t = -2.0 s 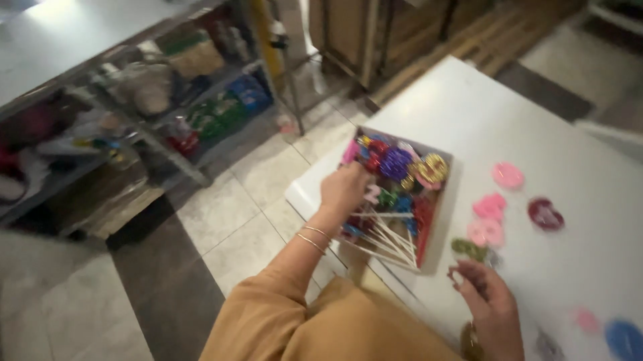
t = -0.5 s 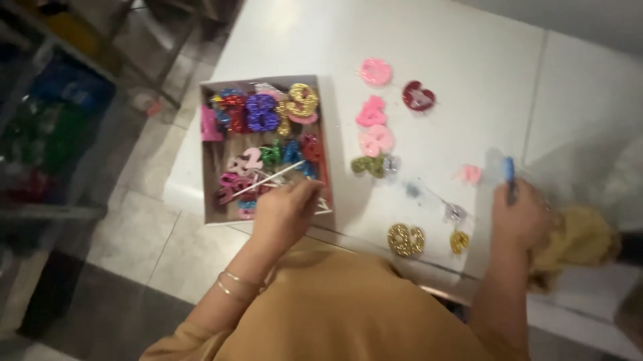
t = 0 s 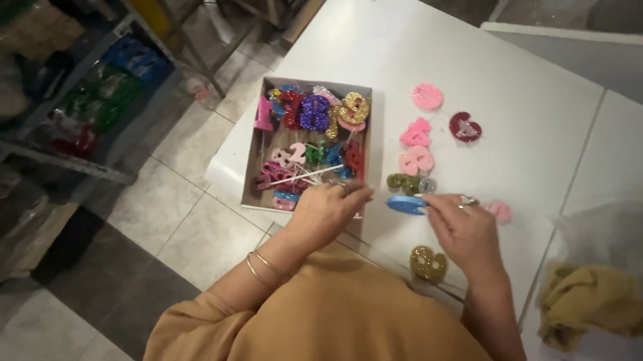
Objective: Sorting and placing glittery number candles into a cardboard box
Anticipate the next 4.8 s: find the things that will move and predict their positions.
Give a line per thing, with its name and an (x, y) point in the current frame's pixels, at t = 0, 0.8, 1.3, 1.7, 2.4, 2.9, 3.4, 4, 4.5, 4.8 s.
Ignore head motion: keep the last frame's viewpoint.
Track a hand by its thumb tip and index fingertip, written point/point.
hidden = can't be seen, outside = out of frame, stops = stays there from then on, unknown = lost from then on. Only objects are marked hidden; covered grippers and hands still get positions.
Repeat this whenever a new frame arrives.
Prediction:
blue number 0 candle: (407, 205) (270, 106) (275, 104) stops
small pale metallic pink number 4 candle: (465, 128) (465, 128) (465, 128) (465, 128) (411, 189) (345, 204) (343, 208) (338, 206) (343, 170) (357, 156)
left hand: (363, 198)/(371, 192) (265, 133)/(259, 132) (271, 141)/(262, 135) (263, 147)/(257, 139) (354, 200)/(362, 160) (320, 200)/(334, 190) (314, 200)/(324, 188) (318, 199)/(322, 202) (326, 184)/(323, 180) (345, 179)/(341, 169)
right hand: (430, 208)/(424, 199) (420, 224)/(416, 214) (464, 213)/(471, 197) (492, 142)/(496, 123) (437, 200)/(429, 184) (361, 207)/(359, 196) (382, 191)/(374, 184) (386, 199)/(382, 194) (435, 212)/(430, 204) (455, 191)/(456, 179)

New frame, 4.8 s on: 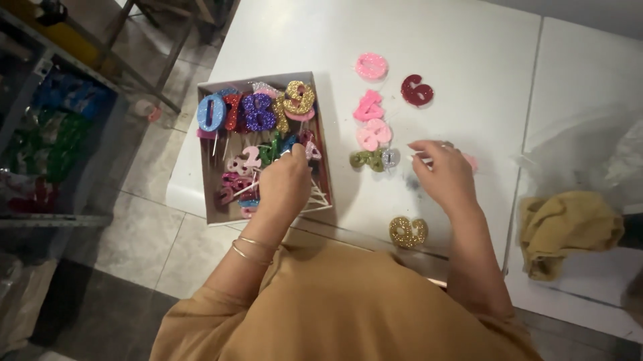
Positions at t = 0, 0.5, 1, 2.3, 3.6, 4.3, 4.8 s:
small silver number 0 candle: (391, 157) (393, 160) (383, 173) (310, 152) stops
small olive green glitter number candle: (375, 160) (375, 160) hidden (388, 159) (228, 173) (210, 184) hidden
small olive green glitter number 6 candle: (359, 159) (359, 159) (359, 159) (359, 159) (363, 166) (323, 192) (241, 178)
left hand: (306, 174)/(299, 165) (316, 181)/(300, 175) (321, 186)/(324, 171) (301, 177)/(301, 175) (231, 187)/(226, 183) (254, 199)/(252, 192) (239, 191)/(234, 180)
right hand: (413, 160)/(412, 148) (384, 169)/(394, 146) (379, 186)/(380, 149) (381, 174)/(398, 145) (366, 172)/(360, 153) (323, 203)/(322, 178) (311, 205)/(308, 175)

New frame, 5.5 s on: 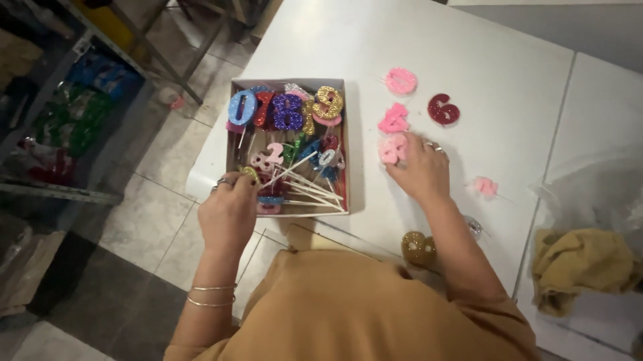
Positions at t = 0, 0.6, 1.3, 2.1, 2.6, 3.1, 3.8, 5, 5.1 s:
light pink number 8 candle: (393, 148) (374, 159) (326, 105) (322, 99) stops
bright pink number 4 candle: (394, 119) (394, 119) (394, 119) (392, 120) (399, 122) (409, 116) (390, 115) (280, 117) (280, 116)
left hand: (256, 187)/(250, 185) (346, 186)/(346, 162) (319, 146)/(316, 144) (308, 149)/(301, 142) (341, 173)/(338, 162) (350, 193)/(348, 185) (366, 194)/(364, 185) (285, 144)/(285, 143) (286, 144)/(283, 143)
right hand: (384, 164)/(404, 135) (403, 160)/(378, 154) (405, 163)/(388, 155) (381, 131)/(400, 102) (403, 136)/(412, 118) (421, 148)/(420, 136) (405, 149)/(407, 137) (407, 180)/(414, 163) (421, 174)/(427, 159)

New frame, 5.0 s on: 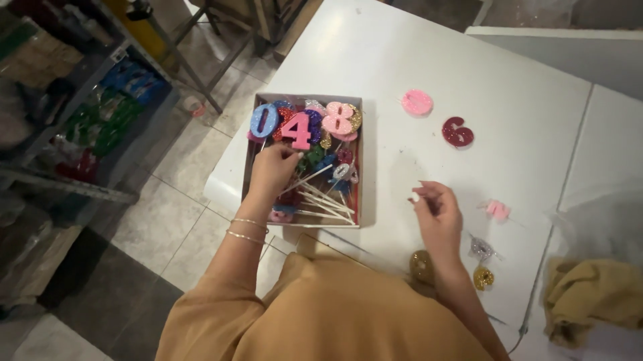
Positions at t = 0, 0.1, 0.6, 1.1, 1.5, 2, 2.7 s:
dark red glitter number 6 candle: (457, 132) (457, 132) (460, 130) (427, 124) (378, 136) (337, 131) (312, 130)
left hand: (299, 156)/(298, 155) (300, 157)/(297, 155) (296, 172)/(292, 167) (383, 200)/(384, 187) (383, 189)/(381, 189) (331, 179)/(329, 179) (318, 174)/(311, 172)
right hand: (416, 199)/(423, 183) (430, 194)/(437, 180) (446, 141)/(487, 119) (444, 139)/(423, 125) (399, 146)/(369, 139) (407, 165)/(389, 150) (424, 167)/(411, 154)

